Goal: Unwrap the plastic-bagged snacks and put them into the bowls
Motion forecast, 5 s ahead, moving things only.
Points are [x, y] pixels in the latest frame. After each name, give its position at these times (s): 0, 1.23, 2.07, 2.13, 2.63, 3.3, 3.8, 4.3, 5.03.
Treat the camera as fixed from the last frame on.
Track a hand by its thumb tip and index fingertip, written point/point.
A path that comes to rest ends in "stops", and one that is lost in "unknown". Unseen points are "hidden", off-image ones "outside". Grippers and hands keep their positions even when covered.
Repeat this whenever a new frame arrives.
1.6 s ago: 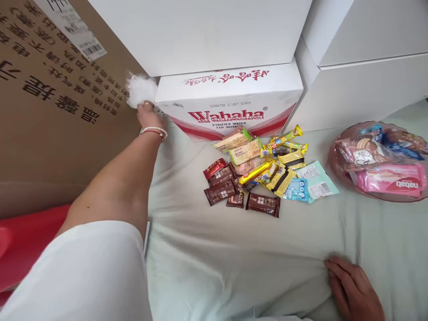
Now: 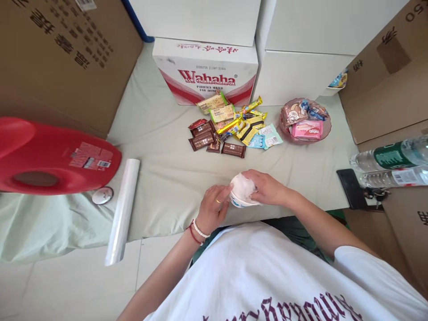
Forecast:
white paper cup with blue print: [242, 195] [235, 177] [288, 169] [311, 163] [379, 54] [360, 62] [347, 93] [338, 113] hidden
wad of crumpled plastic wrap: [243, 186] hidden [272, 104] stops
left hand: [226, 199]/[233, 185] [232, 199]/[223, 178] [239, 198]/[235, 179] [235, 198]/[232, 181] [224, 198]/[223, 190] [222, 199]/[223, 193] [220, 201]/[223, 194] [221, 199]/[223, 193] [220, 199]/[222, 191]
right hand: [249, 194]/[238, 178] [257, 96]/[264, 102] [295, 191]/[286, 189] [314, 185]/[309, 181] [370, 64]/[386, 54] [332, 102]/[328, 101] [333, 95]/[328, 93] [329, 113]/[341, 107] unknown

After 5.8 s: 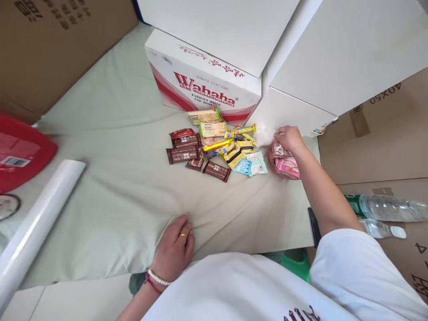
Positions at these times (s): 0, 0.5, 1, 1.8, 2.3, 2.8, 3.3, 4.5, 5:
clear plastic wrap sheet: hidden [270, 202] [244, 228] [240, 224] [236, 227] [237, 221] [237, 219] [231, 217] [223, 218]
left hand: [190, 231]/[194, 225] [213, 227]/[217, 225] [231, 218]/[225, 209] [241, 226]/[231, 218] [230, 232]/[222, 229] [238, 235]/[229, 217] [228, 222]/[221, 221] [220, 217]/[219, 224] [176, 217]/[174, 221]
right hand: [276, 136]/[276, 137] [294, 207]/[291, 207] [272, 241]/[270, 243] [248, 219]/[248, 219] [267, 206]/[264, 201] [236, 224]/[237, 223] [255, 218]/[252, 220] [236, 216]/[244, 200] [249, 203]/[249, 205]

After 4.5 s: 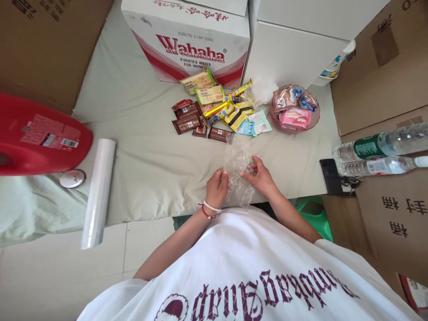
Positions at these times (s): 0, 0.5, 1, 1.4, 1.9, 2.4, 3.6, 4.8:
clear plastic wrap sheet: [239, 171] [232, 172] [231, 173] [241, 157] [251, 154] [248, 188] [232, 175] [239, 175]
left hand: [228, 170]/[228, 177] [191, 174]/[191, 178] [197, 174]/[195, 174] [232, 168]/[227, 176] [236, 156]/[235, 139] [227, 212]/[233, 204] [189, 144]/[188, 135] [222, 174]/[232, 166]
right hand: [243, 170]/[250, 158] [254, 158]/[255, 161] [260, 162]/[258, 165] [259, 163]/[256, 167] [258, 168]/[258, 176] [256, 163]/[253, 164] [252, 163]/[251, 167] [249, 164]/[248, 168]

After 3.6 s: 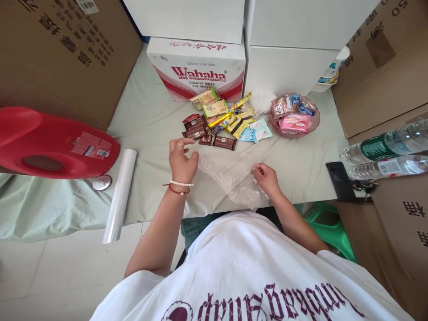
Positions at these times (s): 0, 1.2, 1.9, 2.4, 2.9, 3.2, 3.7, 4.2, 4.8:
clear plastic wrap sheet: [233, 178] [241, 179] [233, 177] [236, 182] [225, 181] [222, 180] [226, 182] [229, 178] [229, 178]
brown chocolate bar packet: [225, 143] [225, 143] [225, 143] [225, 143] [225, 143] [225, 143] [225, 143] [221, 144] [197, 133]
left hand: [194, 151]/[193, 143] [225, 179]/[235, 171] [207, 184]/[206, 195] [218, 189]/[219, 178] [209, 184]/[215, 169] [208, 182]/[211, 172] [214, 186]/[219, 172] stops
right hand: [253, 168]/[253, 171] [250, 169]/[251, 172] [259, 167]/[258, 169] [262, 166]/[262, 168] [234, 182]/[233, 169] [235, 182]/[234, 170] [245, 169]/[242, 171] [222, 151]/[224, 143] [204, 141]/[199, 129]

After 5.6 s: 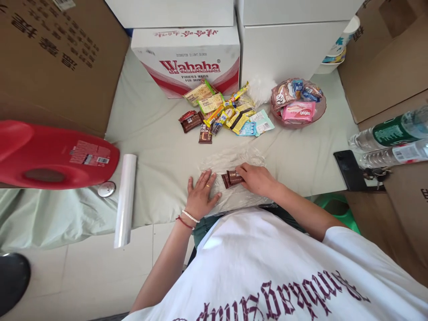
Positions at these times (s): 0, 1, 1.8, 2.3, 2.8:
clear plastic wrap sheet: [234, 169] [226, 174] [212, 175] [234, 174] [240, 174]
brown chocolate bar packet: [235, 177] [237, 176] [221, 175] [234, 177] [241, 174]
brown chocolate bar packet: [229, 181] [236, 181] [221, 180] [233, 182] [240, 179]
left hand: [219, 193]/[216, 174] [212, 187]/[214, 189] [209, 174]/[205, 172] [232, 183]/[235, 177] [236, 187]/[240, 174]
right hand: [242, 181]/[236, 170] [256, 169]/[256, 173] [230, 181]/[225, 181] [238, 190]/[232, 189] [255, 174]/[253, 173]

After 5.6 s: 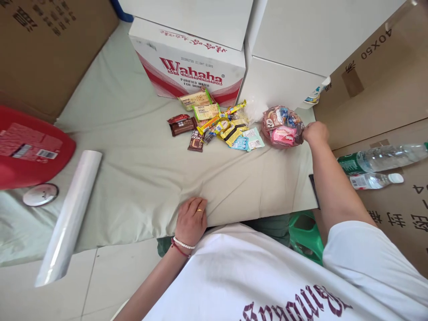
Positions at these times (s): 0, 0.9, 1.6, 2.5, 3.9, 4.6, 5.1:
clear plastic wrap sheet: hidden [255, 166] [252, 185] [239, 194] [238, 185] [226, 186] [226, 186]
left hand: [203, 210]/[210, 201] [221, 194]/[220, 186] [233, 182]/[228, 180] [203, 178]/[202, 178] [217, 200]/[209, 175] [217, 202]/[211, 178] [217, 201]/[211, 178]
right hand: [307, 123]/[305, 126] [262, 176]/[263, 183] [268, 191]/[258, 187] [262, 184]/[259, 176] [263, 184]/[268, 171] [192, 145]/[191, 146] [183, 127]/[175, 118]

